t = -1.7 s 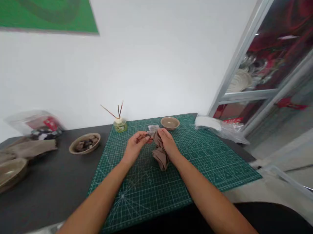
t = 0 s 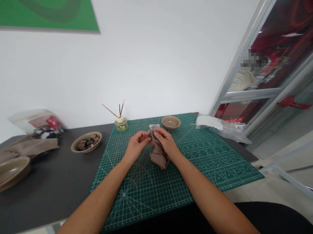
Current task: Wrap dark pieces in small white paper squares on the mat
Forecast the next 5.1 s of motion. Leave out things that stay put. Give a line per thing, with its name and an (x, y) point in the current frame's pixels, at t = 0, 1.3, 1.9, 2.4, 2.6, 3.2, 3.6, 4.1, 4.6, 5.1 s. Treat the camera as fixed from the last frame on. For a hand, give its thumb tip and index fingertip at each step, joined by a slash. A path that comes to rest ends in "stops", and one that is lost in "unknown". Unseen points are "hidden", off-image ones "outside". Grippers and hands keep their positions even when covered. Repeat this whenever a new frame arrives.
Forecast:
brown cloth: (158, 153) (160, 157) (159, 156) (160, 157) (160, 154) (156, 150) (156, 147) (156, 154) stops
small dark piece: (149, 136) (152, 136) (152, 137) (152, 138) (151, 135) (141, 131) (148, 136) stops
left hand: (152, 139)/(150, 137) (153, 139)/(152, 139) (153, 141)/(153, 140) (154, 141)/(154, 138) (152, 138)/(152, 135) (143, 132)/(143, 131) (148, 139)/(150, 138) (150, 141)/(149, 144) (151, 140)/(150, 141) (152, 140)/(150, 141)
right hand: (154, 132)/(153, 134) (153, 134)/(157, 138) (155, 132)/(153, 136) (155, 132)/(153, 135) (161, 130)/(157, 134) (150, 137)/(153, 133) (156, 133)/(155, 136) (152, 134)/(149, 143) (153, 133)/(147, 140) (151, 135)/(145, 137)

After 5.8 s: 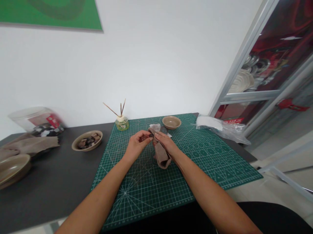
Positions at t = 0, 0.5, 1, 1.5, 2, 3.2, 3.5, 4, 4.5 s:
right hand: (154, 133)/(148, 131) (155, 130)/(148, 134) (154, 131)/(147, 134) (156, 131)/(149, 133) (155, 133)/(151, 138) (155, 135)/(155, 137) (152, 136)/(154, 136) (155, 135)/(156, 134) (155, 133)/(155, 137)

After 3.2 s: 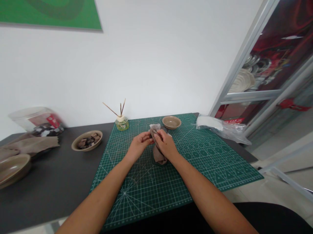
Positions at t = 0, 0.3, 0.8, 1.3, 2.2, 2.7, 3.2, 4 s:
left hand: (154, 140)/(155, 133) (154, 141)/(156, 137) (154, 142)/(154, 139) (152, 141)/(151, 141) (155, 140)/(154, 137) (153, 141)/(151, 140) (154, 141)/(153, 139) (152, 142)/(150, 138)

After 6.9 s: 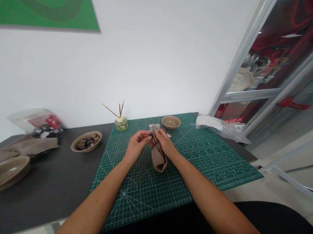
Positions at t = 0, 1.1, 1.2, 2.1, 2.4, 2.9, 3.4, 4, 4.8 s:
left hand: (152, 137)/(150, 135) (154, 140)/(152, 141) (154, 141)/(152, 143) (153, 140)/(154, 140) (152, 141)/(154, 141) (153, 140)/(153, 141) (152, 139)/(152, 140) (152, 140)/(152, 139) (151, 135)/(150, 136)

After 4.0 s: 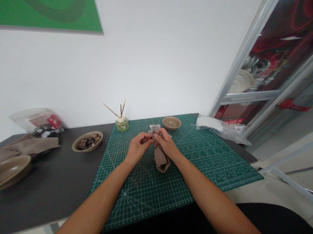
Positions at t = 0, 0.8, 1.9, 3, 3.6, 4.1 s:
right hand: (154, 134)/(158, 136) (159, 131)/(159, 132) (155, 135)/(156, 140) (157, 133)/(155, 135) (154, 137)/(152, 139) (160, 131)/(159, 134)

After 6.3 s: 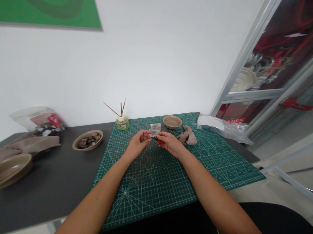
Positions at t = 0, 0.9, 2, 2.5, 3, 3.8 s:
green glass diffuser bottle: (122, 123) (122, 123) (128, 125) (145, 131) stops
bunch of diffuser reeds: (120, 109) (120, 109) (125, 111) (145, 117) (142, 117) (145, 109)
left hand: (152, 139)/(152, 135) (139, 129)/(137, 131) (130, 121)/(127, 121) (148, 133)/(144, 123) unknown
right hand: (155, 136)/(157, 138) (153, 141)/(153, 138) (155, 138)/(154, 138) (155, 132)/(157, 124) (139, 120)/(139, 121) (141, 109)/(143, 114)

